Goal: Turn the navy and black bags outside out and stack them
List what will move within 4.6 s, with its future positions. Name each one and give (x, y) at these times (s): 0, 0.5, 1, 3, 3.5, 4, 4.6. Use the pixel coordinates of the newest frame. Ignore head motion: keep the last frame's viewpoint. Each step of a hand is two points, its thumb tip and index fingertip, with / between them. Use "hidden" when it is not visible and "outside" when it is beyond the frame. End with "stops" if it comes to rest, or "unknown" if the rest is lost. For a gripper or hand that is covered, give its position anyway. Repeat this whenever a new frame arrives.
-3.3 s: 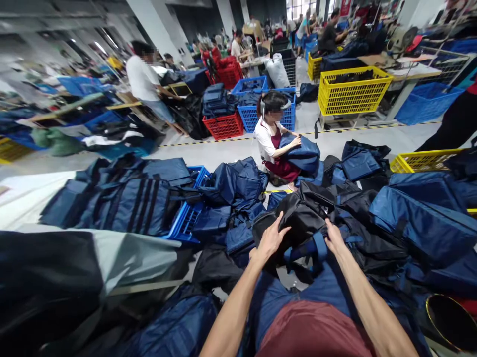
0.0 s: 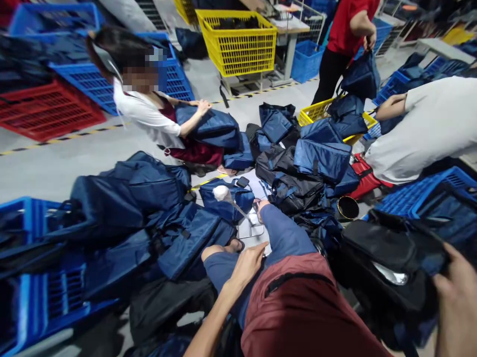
navy-lined black bag with blue stripes: (191, 241) (191, 241) (179, 239) (150, 306) (173, 291) (218, 319) (212, 214)
left hand: (261, 251)/(270, 242) (218, 255)/(222, 245) (203, 244)/(196, 235) unknown

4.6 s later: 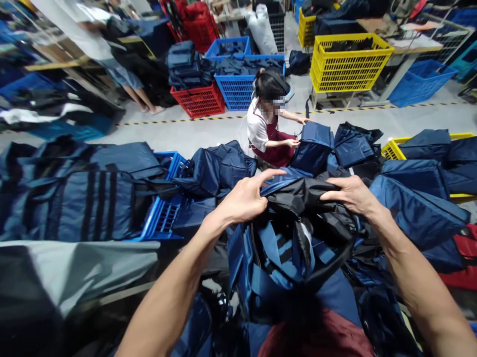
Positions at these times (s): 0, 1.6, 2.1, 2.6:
navy-lined black bag with blue stripes: (292, 238) (309, 199) (280, 206) (285, 211)
left hand: (264, 201)/(288, 177) (293, 238)/(299, 200) (259, 196)/(268, 184) (270, 199)/(274, 188)
right hand: (321, 197)/(320, 194) (335, 174)/(333, 183) unknown

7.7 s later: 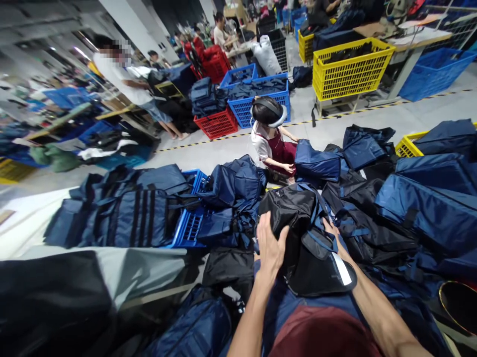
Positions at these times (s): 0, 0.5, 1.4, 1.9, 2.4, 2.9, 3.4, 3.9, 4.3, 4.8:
navy-lined black bag with blue stripes: (302, 238) (313, 246) (275, 277) (286, 244) (297, 232) (291, 238) (304, 242) (285, 243) (293, 235) (297, 229)
left hand: (282, 228)/(269, 215) (281, 223)/(284, 222) (256, 265)/(265, 254) (265, 244)/(266, 233) (266, 237)/(271, 225) (276, 234)/(277, 225) (271, 239)/(267, 226) (169, 252)/(182, 237) (301, 248)/(274, 229) (279, 236)/(276, 221)

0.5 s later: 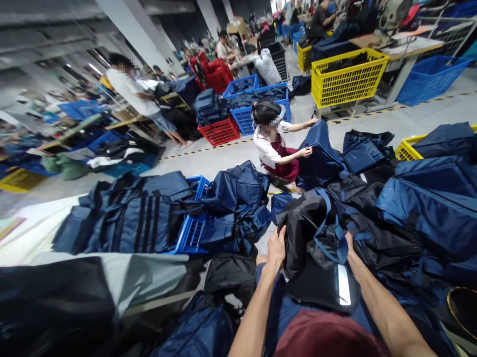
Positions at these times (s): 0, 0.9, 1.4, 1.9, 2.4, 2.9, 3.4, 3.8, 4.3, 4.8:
navy-lined black bag with blue stripes: (313, 246) (275, 274) (286, 243) (297, 231) (292, 238) (305, 242) (286, 243) (293, 235) (298, 228) (302, 237)
left hand: (282, 223)/(285, 222) (257, 263)/(266, 252) (266, 243)/(267, 232) (267, 236)/(272, 225) (277, 234)/(278, 225) (272, 239)/(268, 226) (175, 250)/(186, 236) (302, 248)/(275, 229) (280, 236)/(277, 221) (276, 239)/(273, 240)

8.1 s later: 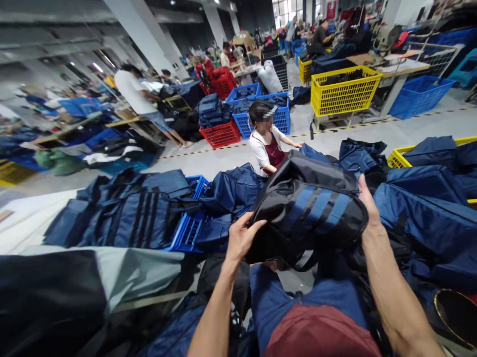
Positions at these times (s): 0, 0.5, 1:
navy-lined black bag with blue stripes: (307, 210) (300, 232) (295, 228)
left hand: (266, 221)/(263, 218) (267, 239)/(267, 241) (269, 247)/(269, 245)
right hand: (350, 182)/(337, 182) (340, 203)/(334, 204) (339, 220)/(333, 221)

